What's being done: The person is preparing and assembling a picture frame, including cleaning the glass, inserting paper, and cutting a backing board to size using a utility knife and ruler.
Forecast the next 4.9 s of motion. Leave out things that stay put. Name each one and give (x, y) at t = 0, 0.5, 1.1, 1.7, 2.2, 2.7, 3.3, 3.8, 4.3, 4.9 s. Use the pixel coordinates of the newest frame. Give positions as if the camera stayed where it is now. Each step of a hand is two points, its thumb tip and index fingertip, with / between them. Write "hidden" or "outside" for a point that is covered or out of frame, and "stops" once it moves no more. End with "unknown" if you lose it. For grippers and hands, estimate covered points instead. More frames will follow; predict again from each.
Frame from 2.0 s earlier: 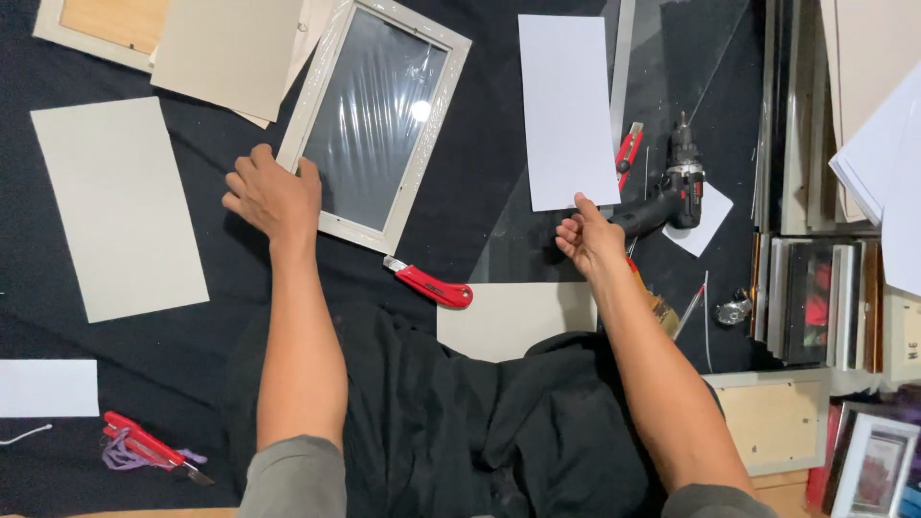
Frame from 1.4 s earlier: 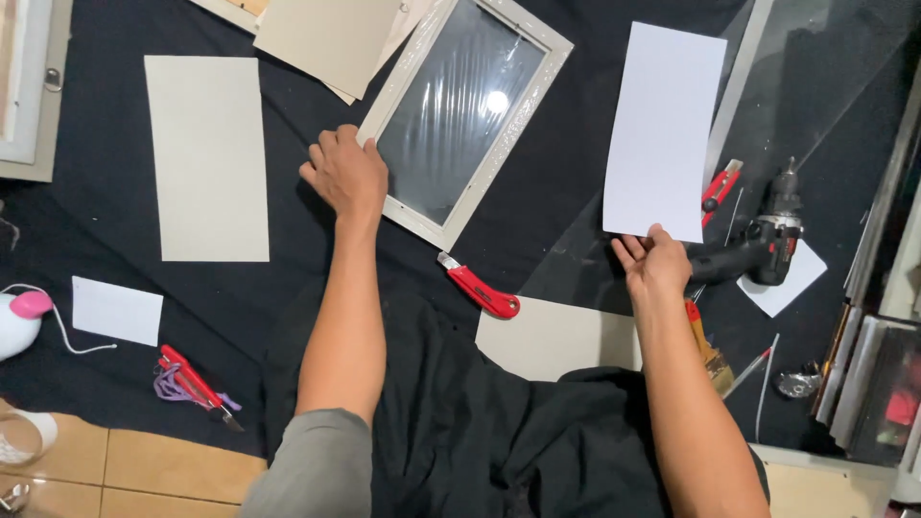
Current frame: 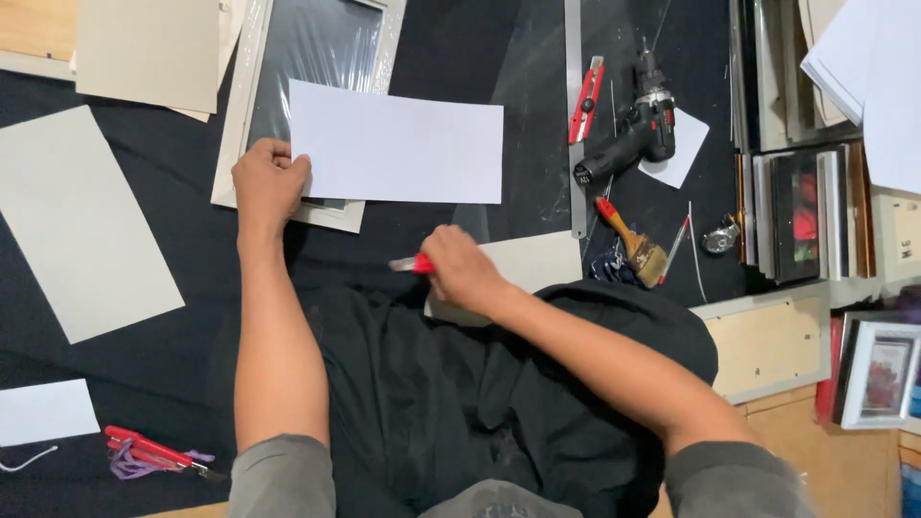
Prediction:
red utility knife with curved grip: (420, 263) (554, 145) (567, 157) (541, 190) (482, 233) (473, 239) (475, 238) stops
long metal ruler: (574, 94) (574, 94) (555, 79) (546, 90) (533, 117) (533, 135) stops
left hand: (301, 164)/(293, 160) (305, 158)/(297, 158) (303, 152)/(295, 154) (315, 160)/(291, 133) (477, 181)/(472, 141) (490, 189)/(494, 146) (489, 182)/(494, 142) stops
right hand: (432, 267)/(427, 252) (554, 164)/(548, 124) (564, 176)/(579, 162) (532, 202)/(545, 205) (481, 247)/(502, 226) (475, 251)/(496, 220) (476, 250)/(497, 209) stops

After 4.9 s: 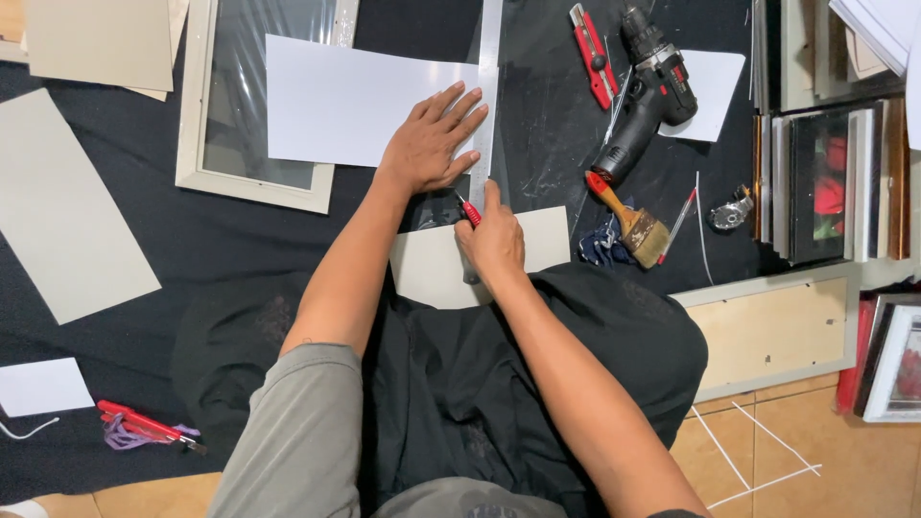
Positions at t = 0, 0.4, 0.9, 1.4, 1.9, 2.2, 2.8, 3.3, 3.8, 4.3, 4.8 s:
red utility knife with curved grip: (472, 213) (473, 212) (474, 212) (475, 212) (476, 212) (476, 212) (477, 212) (478, 212) (527, 154) (503, 96) (506, 101)
left hand: (477, 150)/(483, 104) (477, 149)/(483, 104) (478, 149)/(483, 105) (477, 150)/(482, 105) (478, 151)/(482, 106) (476, 152)/(482, 105) (477, 151)/(482, 106) (479, 152)/(484, 106) (480, 163)/(486, 92) (478, 168)/(488, 86) (479, 167)/(490, 83)
right hand: (467, 226)/(491, 182) (468, 226)/(492, 184) (468, 224)/(491, 183) (469, 221)/(490, 184) (469, 220)/(489, 185) (469, 221)/(490, 185) (468, 220)/(490, 185) (470, 221)/(490, 185) (518, 159)/(517, 142) (505, 119)/(517, 75) (507, 126)/(515, 82)

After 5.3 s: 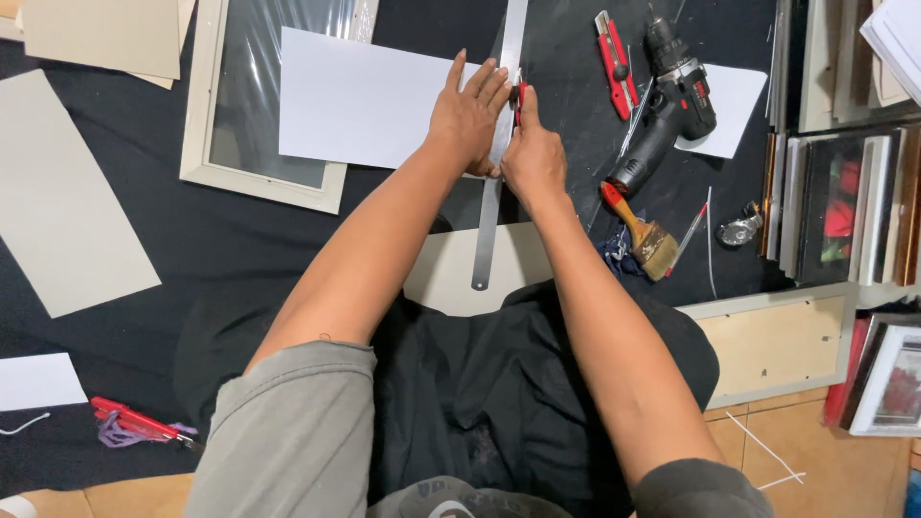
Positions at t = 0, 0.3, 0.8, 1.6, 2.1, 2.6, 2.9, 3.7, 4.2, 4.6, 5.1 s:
white paper sheet: (394, 109) (394, 109) (394, 109) (394, 109) (394, 109) (394, 109) (400, 105) (393, 111) (369, 123) (373, 195) (225, 47)
red utility knife with curved grip: (521, 107) (519, 116) (515, 150) (513, 166) (510, 197) (526, 223) (584, 164) (569, 158) stops
long metal ruler: (504, 111) (505, 109) (505, 109) (506, 108) (508, 108) (510, 108) (511, 108) (524, 103) (528, 48) stops
left hand: (489, 168)/(504, 83) (491, 167)/(506, 81) (496, 170)/(504, 82) (496, 172)/(507, 84) (495, 164)/(510, 78) (498, 168)/(510, 78) (489, 174)/(459, 109) (377, 163)/(385, 175) (341, 167)/(338, 156) (326, 167)/(339, 147) (68, 141)/(80, 134)
right hand: (519, 130)/(532, 86) (517, 141)/(530, 97) (517, 178)/(525, 132) (514, 197)/(524, 151) (511, 225)/(519, 183) (527, 254)/(536, 214) (580, 192)/(599, 152) (501, 212)/(523, 218) (552, 160)/(563, 159) (462, 203)/(465, 190) (310, 72)/(310, 69)

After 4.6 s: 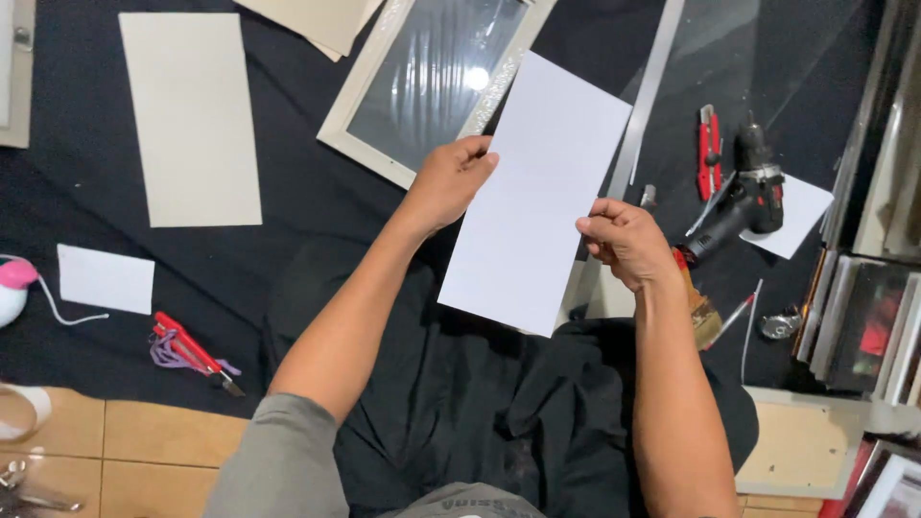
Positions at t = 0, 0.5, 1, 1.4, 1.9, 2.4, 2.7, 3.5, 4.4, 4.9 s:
white paper sheet: (537, 193) (463, 48) (448, 75) (443, 72) (468, 80) (521, 102) (522, 100) (506, 135) (478, 146) (526, 126)
left hand: (492, 159)/(500, 147) (273, 69)/(271, 67) (301, 54)/(300, 62) (300, 54)/(301, 60) (377, 108)/(398, 59) (460, 161)/(469, 141) (467, 160)/(465, 158) (406, 154)/(413, 152) (423, 139)/(428, 107) (429, 123)/(426, 99)
right hand: (579, 225)/(581, 215) (484, 82)/(484, 79) (481, 102)/(491, 94) (478, 95)/(490, 87) (520, 101)/(528, 96) (555, 151)/(560, 146) (561, 154)/(572, 154) (573, 106)/(589, 101) (571, 144)/(552, 115) (588, 179)/(598, 173)

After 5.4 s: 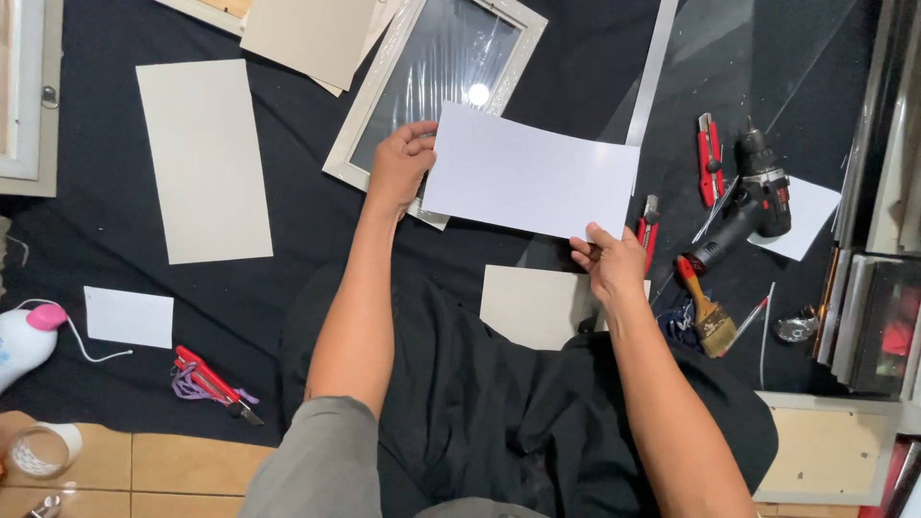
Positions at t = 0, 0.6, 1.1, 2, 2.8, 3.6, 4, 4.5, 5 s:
white paper sheet: (530, 176) (518, 177) (523, 180) (519, 182) (513, 182) (506, 179) stops
long metal ruler: (638, 129) (640, 172) (650, 177) (604, 189) (601, 192) stops
left hand: (431, 158)/(437, 126) (440, 147)/(410, 105) (597, 252)/(606, 221) (592, 241)/(605, 214) (593, 240)/(603, 208) (592, 242)/(604, 190) stops
right hand: (592, 224)/(602, 221) (607, 266)/(628, 276) (637, 268)/(634, 270) (578, 292)/(588, 270) (576, 284)/(601, 249) (565, 285)/(582, 261) stops

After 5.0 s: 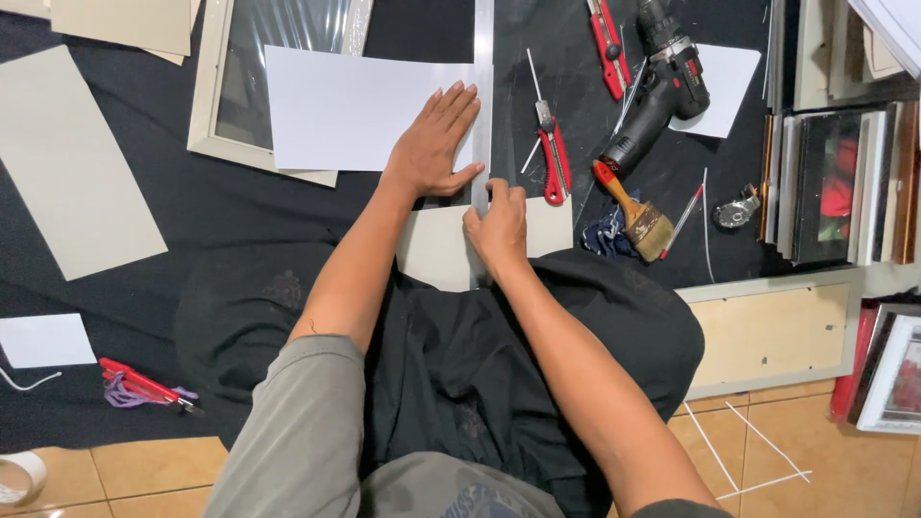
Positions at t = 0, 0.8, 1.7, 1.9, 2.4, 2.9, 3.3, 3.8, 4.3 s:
red utility knife with curved grip: (554, 154) (554, 154) (554, 154) (551, 142) (522, 121) (484, 105) (481, 116) (480, 165) (484, 199)
left hand: (481, 163)/(476, 98) (479, 162)/(476, 97) (481, 164)/(478, 97) (482, 164)/(476, 100) (476, 185)/(480, 87) (477, 188)/(482, 91) (477, 187)/(481, 95) (479, 165)/(483, 104) (476, 166)/(485, 87)
right hand: (474, 212)/(489, 184) (473, 211)/(489, 185) (476, 210)/(490, 183) (541, 161)/(564, 148) (529, 141)/(541, 130) (503, 129)/(503, 85) (503, 143)/(504, 97) (501, 195)/(508, 154) (503, 231)/(509, 194)

